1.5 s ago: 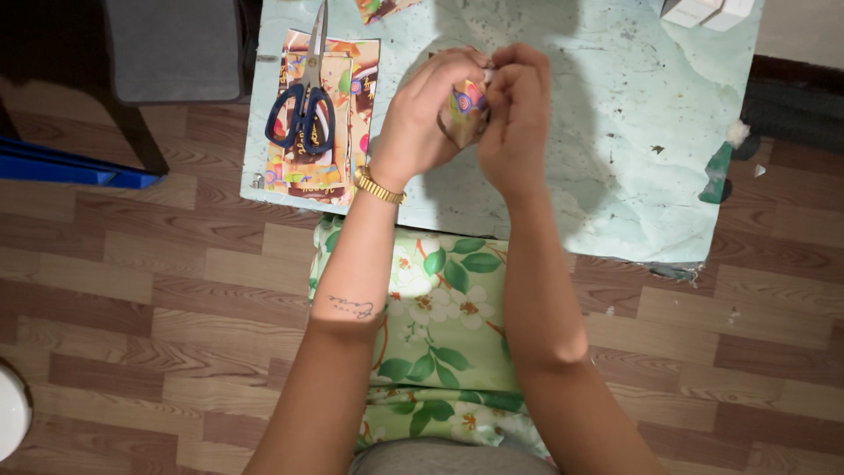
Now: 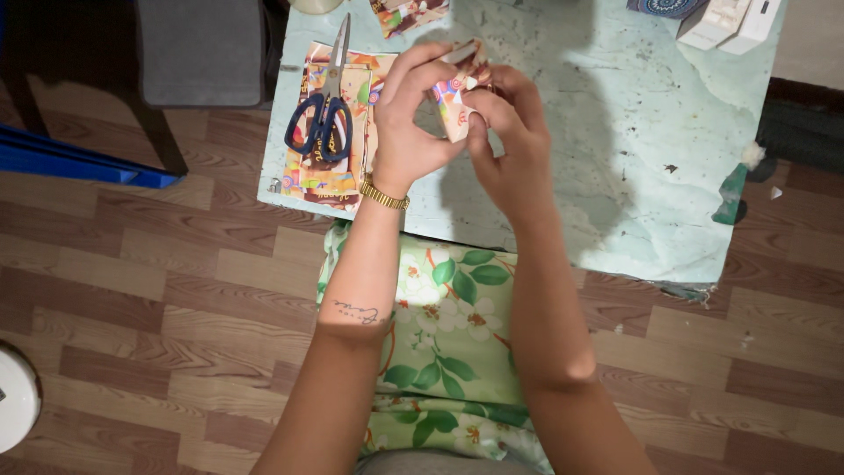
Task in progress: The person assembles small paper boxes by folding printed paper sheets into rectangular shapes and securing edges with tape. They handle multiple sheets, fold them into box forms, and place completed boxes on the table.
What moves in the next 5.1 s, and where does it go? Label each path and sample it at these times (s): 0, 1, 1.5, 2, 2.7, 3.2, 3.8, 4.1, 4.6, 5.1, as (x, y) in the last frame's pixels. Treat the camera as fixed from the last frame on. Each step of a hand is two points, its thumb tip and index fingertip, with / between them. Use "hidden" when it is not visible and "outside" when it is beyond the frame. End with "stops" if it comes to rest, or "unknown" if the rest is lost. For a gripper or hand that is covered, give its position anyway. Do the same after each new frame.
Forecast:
birthday-print wrapping paper: (456, 100) (456, 103) (461, 95) (462, 99) (461, 90) (470, 91) (469, 97) (462, 85) (467, 99) (481, 101)
left hand: (477, 116)/(453, 70) (475, 118)/(471, 73) (474, 112)/(455, 67) (471, 115)/(452, 63) (474, 105)/(453, 55) (491, 111)/(470, 67) (488, 115)/(465, 85) (481, 109)/(451, 81) (476, 114)/(468, 85) (503, 120)/(471, 86)
right hand: (474, 116)/(470, 98) (471, 119)/(475, 108) (466, 127)/(487, 93) (464, 129)/(481, 95) (471, 113)/(476, 107) (496, 109)/(491, 99) (535, 104)/(524, 93) (699, 154)/(701, 148) (711, 178)/(742, 156) (520, 100)/(514, 87)

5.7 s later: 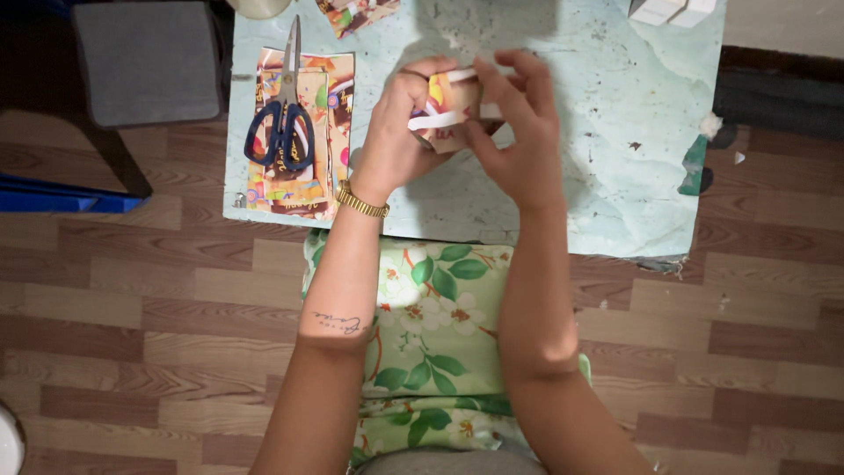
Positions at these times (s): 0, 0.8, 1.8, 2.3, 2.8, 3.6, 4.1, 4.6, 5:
birthday-print wrapping paper: (448, 106) (449, 124) (449, 95) (432, 63) (428, 60) (434, 62) (415, 70) (411, 71) (408, 67)
left hand: (469, 134)/(425, 98) (451, 167)/(444, 91) (446, 150)/(391, 62) (416, 95)/(361, 24) (399, 104)/(391, 36) (412, 102)/(398, 44) (394, 92)/(387, 38) (407, 100)/(383, 34) (406, 96)/(383, 36)
right hand: (471, 124)/(481, 65) (473, 137)/(477, 122) (466, 176)/(500, 52) (426, 154)/(501, 66) (442, 119)/(477, 80) (428, 135)/(491, 73) (401, 149)/(430, 101) (411, 148)/(430, 94) (410, 141)/(428, 99)

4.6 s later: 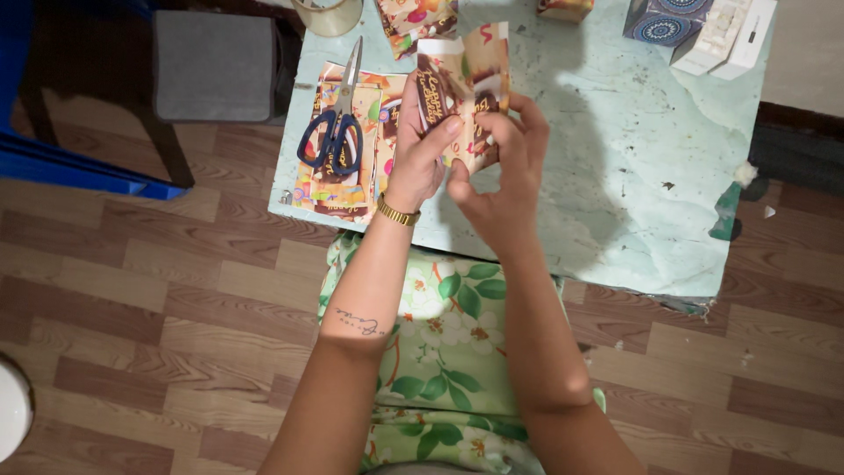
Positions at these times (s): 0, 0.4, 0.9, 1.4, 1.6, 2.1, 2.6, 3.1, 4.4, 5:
birthday-print wrapping paper: (464, 95) (462, 91) (462, 98) (459, 103) (459, 103) (473, 112) (476, 119) (476, 118) (455, 99) (463, 111)
left hand: (456, 121)/(440, 60) (456, 117)/(441, 62) (457, 118)/(445, 67) (451, 121)/(439, 68) (445, 122)/(440, 70) (471, 133)/(460, 77) (467, 130)/(467, 81) (465, 111)/(476, 81) (422, 100)/(454, 85) (426, 98)/(479, 95)
right hand: (456, 164)/(482, 117) (456, 158)/(479, 121) (463, 162)/(481, 121) (457, 166)/(487, 124) (456, 166)/(480, 134) (491, 135)/(496, 137) (505, 145)/(510, 131) (496, 136)/(493, 149) (714, 140)/(770, 132) (482, 129)/(497, 97)

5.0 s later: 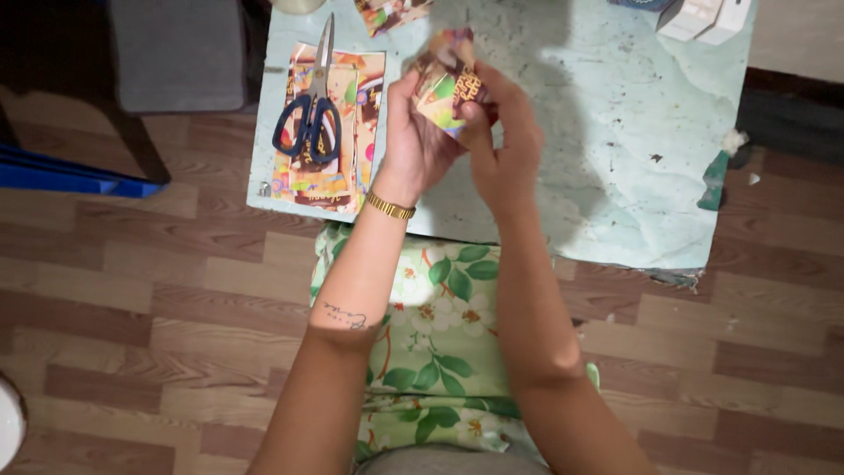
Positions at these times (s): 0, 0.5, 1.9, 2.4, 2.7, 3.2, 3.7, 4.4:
birthday-print wrapping paper: (448, 82) (451, 78) (441, 84) (446, 94) (465, 95) (458, 86) (449, 81) (447, 81)
left hand: (407, 69)/(465, 62) (412, 76)/(455, 61) (439, 71)/(403, 54) (426, 73)/(453, 72) (444, 78)/(449, 66) (415, 65)/(461, 56) (405, 80)/(447, 53) (405, 83)/(451, 66)
right hand: (469, 100)/(483, 63) (465, 110)/(477, 93) (473, 97)/(479, 90) (611, 94)/(603, 95) (813, 153)/(826, 139) (630, 128)/(649, 99) (460, 121)/(490, 94) (459, 124)/(491, 100)

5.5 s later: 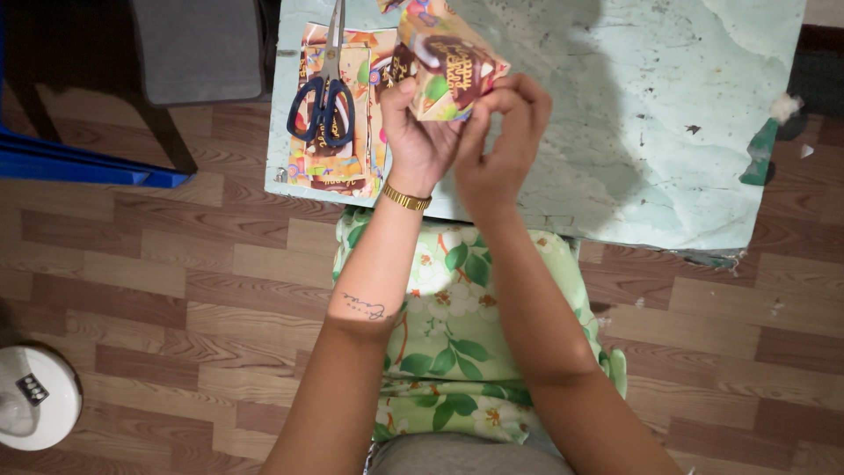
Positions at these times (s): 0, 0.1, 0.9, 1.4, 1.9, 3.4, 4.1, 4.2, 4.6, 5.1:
birthday-print wrapping paper: (451, 63) (453, 63) (452, 60) (466, 59) (452, 69) (484, 56) (470, 70) (464, 68) (482, 52) (507, 54)
small blue patterned box: hidden hidden hidden hidden hidden (554, 57) (604, 46) (619, 44) (676, 44) (671, 87)
left hand: (405, 75)/(450, 55) (407, 78)/(450, 50) (404, 72)/(439, 42) (430, 81)/(433, 31) (463, 90)/(397, 7) (406, 90)/(433, 35) (359, 101)/(374, 19) (346, 96)/(361, 12) (350, 67)/(363, 30) (365, 52)/(361, 4)
right hand: (480, 104)/(484, 102) (490, 103)/(492, 102) outside (732, 94)/(828, 66) (509, 111)/(501, 59) (612, 63)/(588, 43) (638, 67)/(592, 55) (667, 64)/(597, 47) (689, 86)/(674, 28) (687, 115)/(690, 45)

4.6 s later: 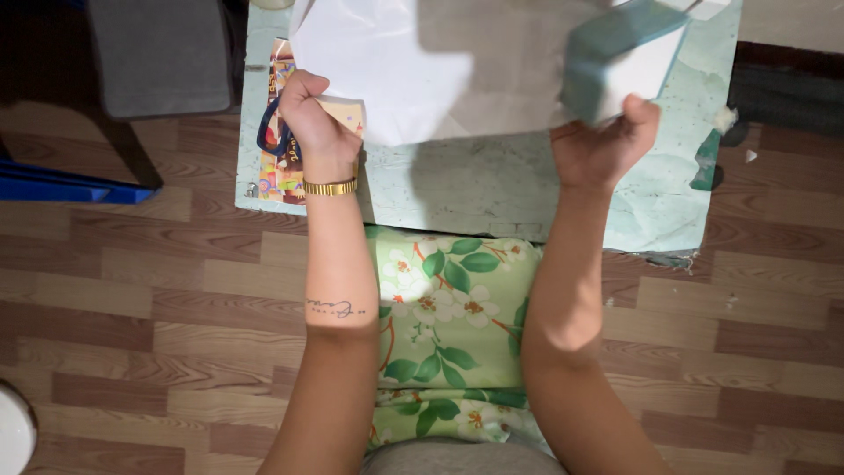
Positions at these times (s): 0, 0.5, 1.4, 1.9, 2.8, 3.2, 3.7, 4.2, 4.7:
birthday-print wrapping paper: (448, 63) (471, 66) (489, 67) (533, 62) (495, 51) (483, 46) (470, 52) (446, 48) (448, 44)
small blue patterned box: (622, 61) (619, 99) (460, 137) (446, 95) (470, 118) stops
left hand: (318, 75)/(330, 39) (333, 60)/(327, 13) (470, 148)/(464, 99) (473, 124)/(452, 88) (456, 77)/(462, 68) (460, 80)/(463, 71) (462, 77)/(463, 72) (433, 68)/(427, 60) (443, 69)/(432, 54)
right hand: (635, 98)/(619, 47) (634, 125)/(633, 62) (484, 134)/(571, 32) (514, 101)/(603, 26) (481, 115)/(566, 50) (474, 103)/(477, 94) (510, 92)/(511, 88) (648, 93)/(645, 90) (681, 117)/(717, 103)

